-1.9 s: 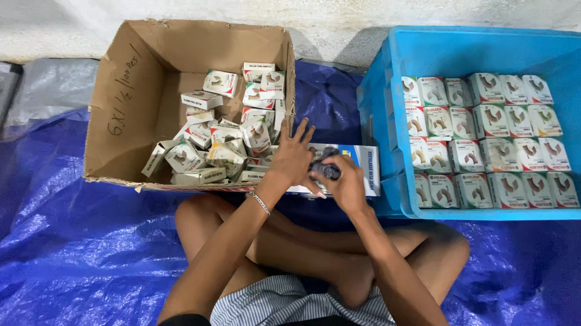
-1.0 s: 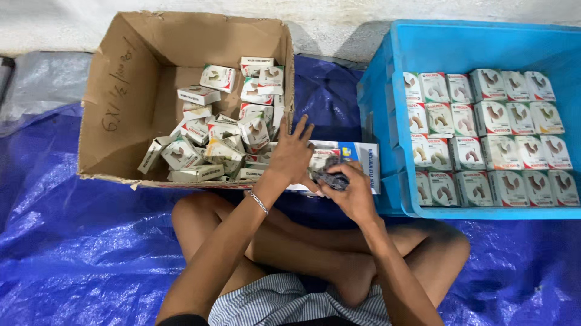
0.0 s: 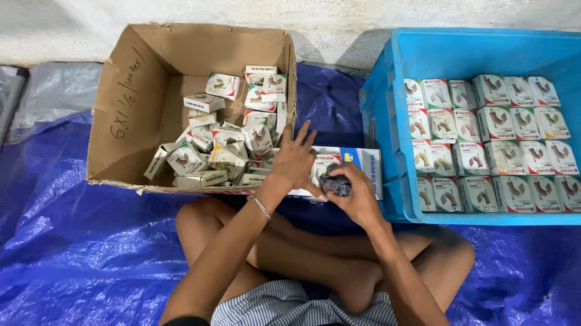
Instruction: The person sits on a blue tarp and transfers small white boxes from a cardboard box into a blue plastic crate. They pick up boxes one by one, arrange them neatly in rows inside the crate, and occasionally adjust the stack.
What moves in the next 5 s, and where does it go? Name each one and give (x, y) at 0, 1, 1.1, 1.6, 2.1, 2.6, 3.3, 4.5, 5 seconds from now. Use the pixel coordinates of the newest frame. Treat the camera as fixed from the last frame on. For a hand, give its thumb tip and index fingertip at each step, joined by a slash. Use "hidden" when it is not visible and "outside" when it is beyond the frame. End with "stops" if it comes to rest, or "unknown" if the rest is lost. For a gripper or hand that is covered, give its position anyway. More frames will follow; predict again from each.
dark blue-grey crumpled cloth: (336, 184) (338, 178) (343, 171) (336, 159) (331, 165) (339, 175) (345, 177) (334, 163) (333, 170)
right hand: (328, 193)/(331, 175) (329, 186)/(329, 172) (332, 176)/(333, 163) (326, 163)/(328, 151) (320, 171)/(323, 159) (332, 184)/(331, 170) (335, 179)/(341, 170) (326, 167)/(330, 159) (324, 172)/(330, 164)

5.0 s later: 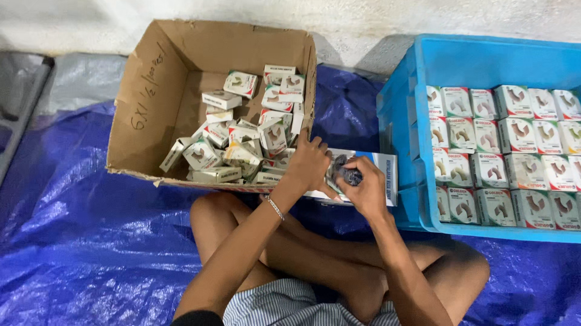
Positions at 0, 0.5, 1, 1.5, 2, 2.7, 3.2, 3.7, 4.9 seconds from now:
left hand: (335, 192)/(323, 157) (337, 196)/(323, 158) (336, 198)/(325, 157) (335, 196)/(324, 157) (334, 195)/(324, 157) (325, 177)/(327, 157) (331, 193)/(326, 158) (323, 174)/(328, 159) (318, 174)/(327, 158)

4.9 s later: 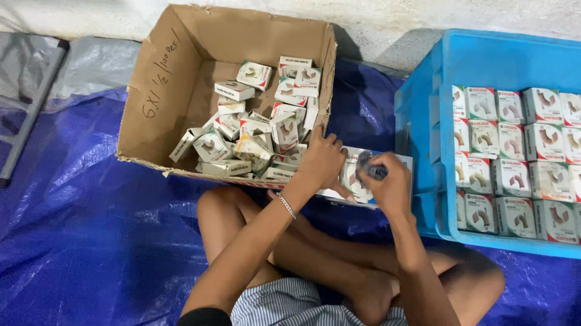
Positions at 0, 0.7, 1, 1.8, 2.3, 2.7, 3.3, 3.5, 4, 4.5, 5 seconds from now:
dark blue-grey crumpled cloth: (372, 168) (373, 170) (369, 174) (358, 177) (369, 168) (376, 173) (377, 179) (366, 167) (379, 176) (371, 187) (364, 184)
left hand: (332, 171)/(342, 156) (336, 171)/(342, 155) (335, 168)/(341, 155) (347, 189)/(342, 154) (351, 198)/(344, 154) (350, 197)/(345, 155) (338, 182)/(346, 156) (339, 178)/(345, 158) (336, 171)/(346, 157) (338, 179)/(345, 158) (345, 185)/(344, 156)
right hand: (362, 173)/(372, 166) (360, 171)/(372, 166) (353, 179)/(365, 171) (346, 183)/(356, 175) (359, 170)/(368, 167) (364, 174)/(374, 171) (362, 179)/(375, 175) (356, 168)/(363, 164) (365, 172)/(377, 162) (357, 185)/(377, 162) (346, 186)/(374, 160)

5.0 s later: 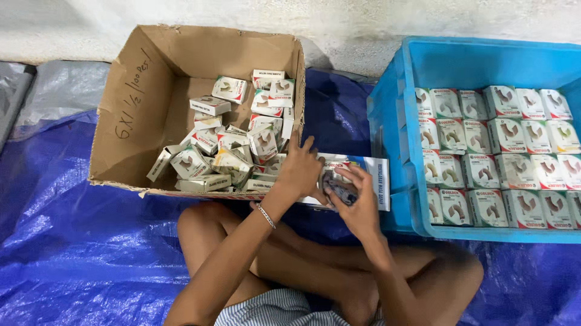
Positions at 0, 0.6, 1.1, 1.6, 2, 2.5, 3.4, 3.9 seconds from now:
dark blue-grey crumpled cloth: (341, 188) (358, 177) (349, 173) (363, 178) (353, 190) (351, 188) (353, 185) (358, 177)
left hand: (324, 192)/(320, 163) (321, 184)/(322, 164) (340, 207)/(329, 161) (340, 206)/(330, 163) (337, 201)/(331, 162) (339, 204)/(331, 162) (339, 202)/(331, 161) (342, 207)/(331, 161)
right hand: (324, 192)/(348, 165) (343, 181)/(363, 163) (341, 177)/(346, 163) (354, 175)/(360, 165) (344, 187)/(349, 178) (340, 191)/(348, 178) (342, 190)/(349, 177) (346, 175)/(352, 167)

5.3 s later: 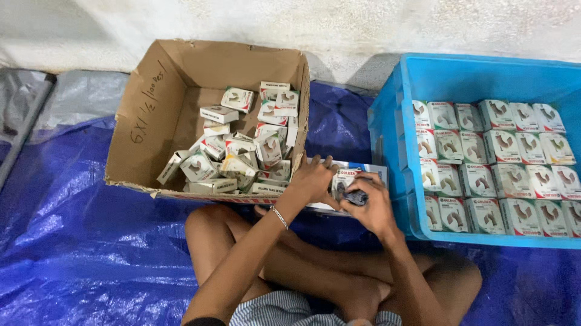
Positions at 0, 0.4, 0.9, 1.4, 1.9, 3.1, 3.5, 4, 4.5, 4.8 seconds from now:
dark blue-grey crumpled cloth: (353, 196) (345, 190) (348, 193) (351, 193) (365, 184) (353, 190) (354, 192) (361, 182) (354, 188) (360, 183)
left hand: (343, 210)/(337, 168) (338, 206)/(334, 168) (337, 207)/(336, 167) (339, 206)/(336, 167) (342, 204)/(334, 169) (341, 206)/(336, 168) (341, 206)/(337, 168) (341, 206)/(337, 169) (341, 206)/(337, 168) (339, 199)/(338, 168)
right hand: (339, 200)/(348, 191) (335, 192)/(339, 184) (337, 195)/(343, 189) (338, 197)/(346, 188) (351, 188)/(361, 180) (337, 193)/(347, 186) (339, 192)/(346, 187) (346, 179)/(355, 176) (338, 188)/(347, 186) (347, 182)/(353, 179)

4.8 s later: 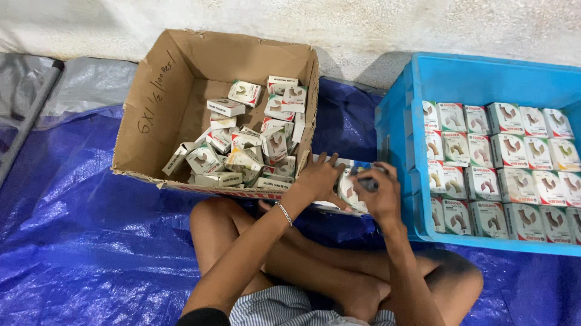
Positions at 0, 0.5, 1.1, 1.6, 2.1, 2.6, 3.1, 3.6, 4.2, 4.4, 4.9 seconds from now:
dark blue-grey crumpled cloth: (367, 183) (365, 189) (365, 188) (366, 188) (364, 193) (371, 183) (368, 185) (358, 188) (359, 195) (368, 181) (357, 189)
left hand: (345, 198)/(345, 167) (350, 210)/(343, 167) (351, 211)/(343, 167) (346, 207)/(343, 169) (347, 208)/(343, 168) (350, 210)/(343, 168) (349, 210)/(343, 168) (347, 210)/(342, 168) (349, 205)/(343, 169) (350, 211)/(343, 168) (347, 209)/(342, 167)
right hand: (353, 182)/(359, 178) (352, 187)/(359, 185) (352, 187)/(359, 185) (352, 190)/(358, 184) (347, 190)/(356, 187) (357, 181)/(364, 175) (354, 182)/(360, 181) (344, 183)/(352, 183) (346, 194)/(354, 191) (352, 177)/(362, 179) (347, 185)/(354, 185)

